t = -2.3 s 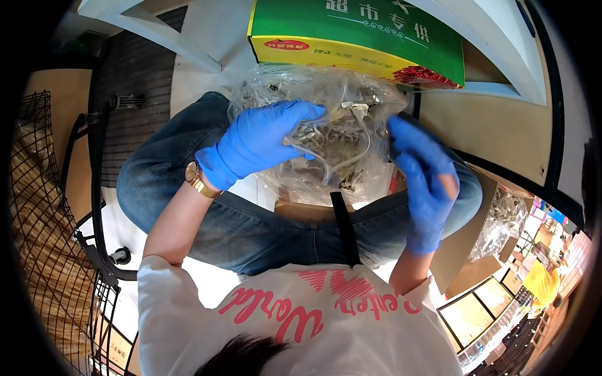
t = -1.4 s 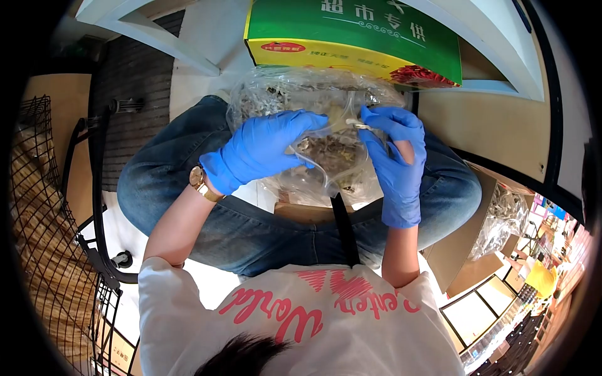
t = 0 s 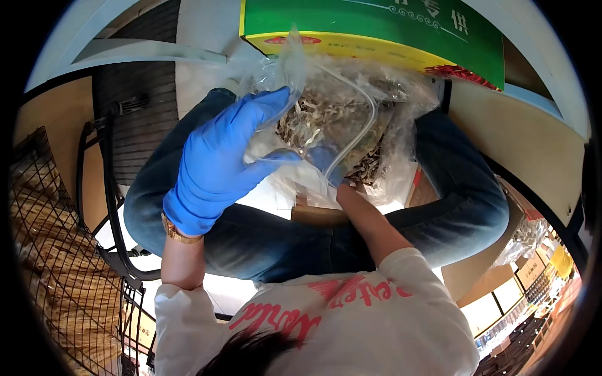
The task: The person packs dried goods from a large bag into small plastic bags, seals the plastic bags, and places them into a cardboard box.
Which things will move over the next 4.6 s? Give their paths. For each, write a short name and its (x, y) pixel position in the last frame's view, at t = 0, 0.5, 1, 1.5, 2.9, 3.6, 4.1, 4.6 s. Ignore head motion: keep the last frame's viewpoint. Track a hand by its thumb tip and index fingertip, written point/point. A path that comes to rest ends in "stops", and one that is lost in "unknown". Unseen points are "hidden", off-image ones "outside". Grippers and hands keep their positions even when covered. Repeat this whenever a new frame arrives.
small clear zip bag: (318, 122) (320, 130) (319, 147) (320, 156) (354, 189) (354, 199) (319, 197) (331, 193)
handful of dried mushrooms: hidden hidden hidden (410, 179) (373, 183) hidden hidden hidden
left hand: (293, 159)/(279, 108) (290, 161)/(288, 102) (292, 169)/(293, 113) (294, 170)/(301, 124) (320, 198)/(344, 156) (325, 209)/(341, 160) (298, 180)/(275, 174) (308, 182)/(276, 191)
right hand: (306, 171)/(302, 152) (304, 154)/(304, 149) (320, 158)/(324, 135) (395, 184)/(407, 161) (409, 200)/(423, 169) (385, 182)/(384, 171) (352, 191)/(354, 182) (385, 178)/(400, 160)

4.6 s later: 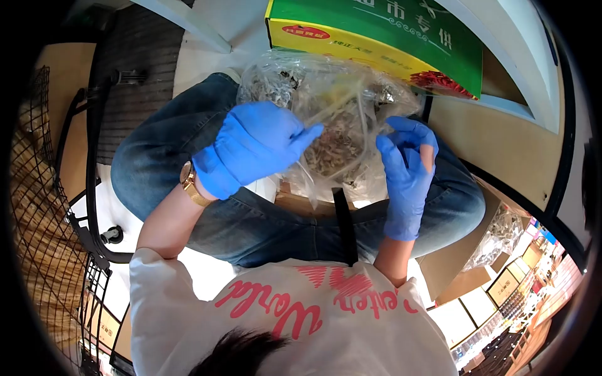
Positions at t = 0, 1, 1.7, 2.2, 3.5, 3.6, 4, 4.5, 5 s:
small clear zip bag: (336, 146) (306, 108) (302, 113) (303, 120) (332, 149) (333, 150) (337, 141) (336, 147) (328, 141)
handful of dried mushrooms: hidden hidden hidden (349, 128) (342, 150) hidden hidden hidden hidden
left hand: (317, 132)/(283, 143) (283, 88)/(256, 110) (283, 95)/(259, 114) (286, 96)/(255, 117) (327, 123)/(306, 138) (327, 123)/(305, 138) (328, 128)/(307, 141) (329, 130)/(303, 140) (322, 120)/(295, 127)
right hand: (382, 138)/(395, 123) (337, 156)/(334, 142) (337, 161)/(337, 148) (334, 148)/(340, 126) (332, 172)/(348, 125) (336, 180)/(339, 139) (340, 190)/(331, 164) (358, 156)/(373, 129) (350, 158)/(349, 137)

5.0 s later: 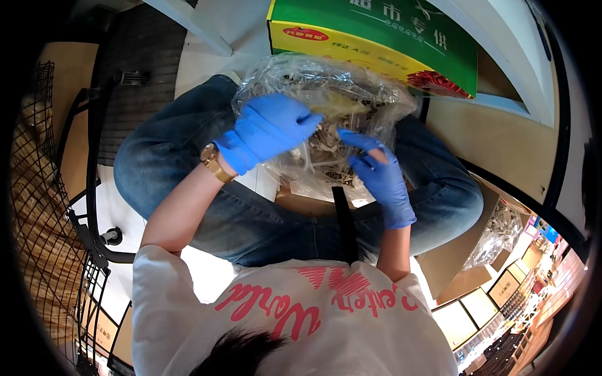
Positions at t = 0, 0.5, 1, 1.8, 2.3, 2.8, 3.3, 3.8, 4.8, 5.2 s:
small clear zip bag: (327, 136) (326, 126) (306, 108) (313, 107) (319, 125) (321, 131) (328, 134) (329, 123) (288, 77) (298, 74)
handful of dried mushrooms: hidden hidden hidden hidden (402, 141) (334, 122) hidden hidden hidden hidden
left hand: (322, 116)/(296, 123) (317, 109)/(290, 122) (281, 81)/(265, 99) (295, 87)/(272, 101) (310, 102)/(284, 114) (311, 106)/(287, 114) (320, 116)/(296, 122) (300, 84)/(278, 107) (248, 33)/(246, 51) (261, 40)/(249, 64)
right hand: (349, 154)/(348, 133) (356, 144)/(354, 139) (318, 146)/(324, 122) (314, 144)/(315, 132) (393, 141)/(406, 132) (324, 144)/(338, 116) (353, 144)/(364, 125) (378, 146)/(380, 129) (288, 140)/(287, 116) (300, 129)/(290, 116)

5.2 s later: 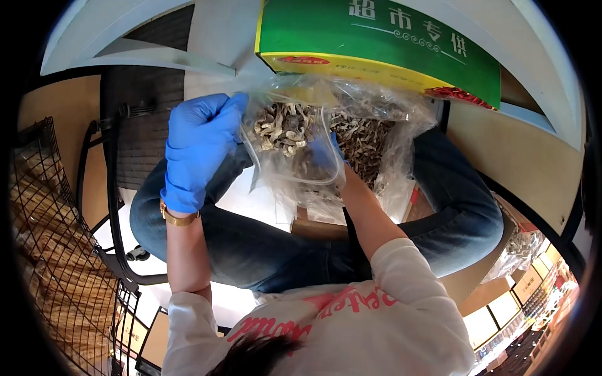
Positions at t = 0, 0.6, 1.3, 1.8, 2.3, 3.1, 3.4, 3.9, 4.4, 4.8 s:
small clear zip bag: (290, 133) (293, 142) (319, 164) (354, 187) (350, 185) (340, 190) (340, 187) (341, 191) (342, 183) (338, 182)
handful of dried mushrooms: hidden hidden (414, 186) (438, 222) (371, 202) hidden hidden hidden hidden hidden
left hand: (241, 99)/(234, 130) (253, 108)/(243, 136) (295, 127)/(278, 138) (332, 151)/(317, 170) (336, 158)/(320, 169) (336, 161)/(318, 166) (337, 159)/(318, 166) (337, 158)/(317, 170) (336, 159)/(314, 169) (330, 153)/(313, 153)
right hand: (314, 151)/(303, 138) (313, 142)/(312, 137) (390, 185)/(402, 174) (407, 209)/(438, 198) (342, 204)/(367, 176) (369, 231)/(367, 215) (337, 219)/(339, 204) (383, 215)/(387, 208) (368, 193)/(375, 181) (371, 193)/(372, 185)

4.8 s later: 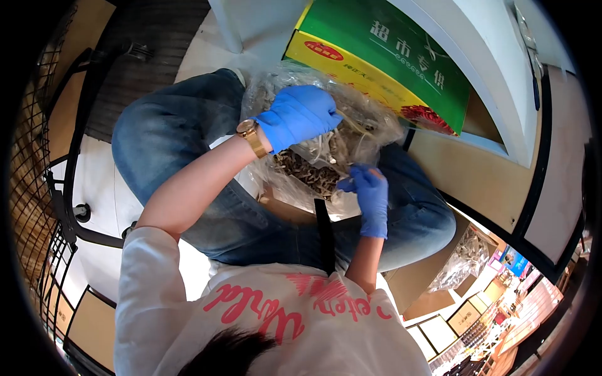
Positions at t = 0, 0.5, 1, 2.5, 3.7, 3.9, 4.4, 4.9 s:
small clear zip bag: (337, 143) (342, 131) (341, 98) (342, 113) (345, 132) (346, 132) (349, 133) (370, 143)
left hand: (338, 116)/(321, 115) (344, 103)/(326, 118) (328, 56)/(319, 78) (337, 81)/(325, 103) (341, 109)/(326, 125) (340, 110)/(325, 126) (340, 115)/(319, 128) (351, 132)/(327, 149)
right hand: (351, 170)/(351, 166) (400, 152)/(400, 141) (311, 161)/(318, 154) (339, 152)/(351, 143) (345, 157)/(353, 129) (340, 165)/(342, 144) (374, 150)/(391, 135) (398, 149)/(399, 142)

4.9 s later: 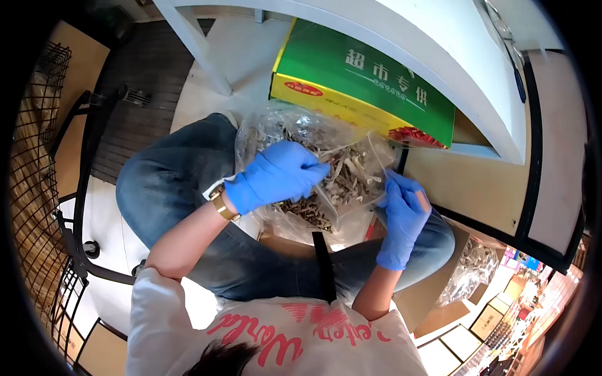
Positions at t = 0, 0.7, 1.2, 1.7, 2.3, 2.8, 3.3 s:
small clear zip bag: (350, 177) (360, 165) (336, 174) (338, 199) stops
left hand: (329, 170)/(309, 189) (358, 181)/(344, 200) (341, 181)/(340, 182) (328, 191)/(329, 186) (332, 193)/(330, 188) (330, 210)/(326, 200) (323, 203)/(324, 195)
right hand: (381, 178)/(381, 170) (387, 184)/(411, 161) (366, 184)/(365, 172) (366, 205)/(369, 193) (358, 205)/(361, 201) (351, 209)/(352, 198) (348, 210)/(349, 204)

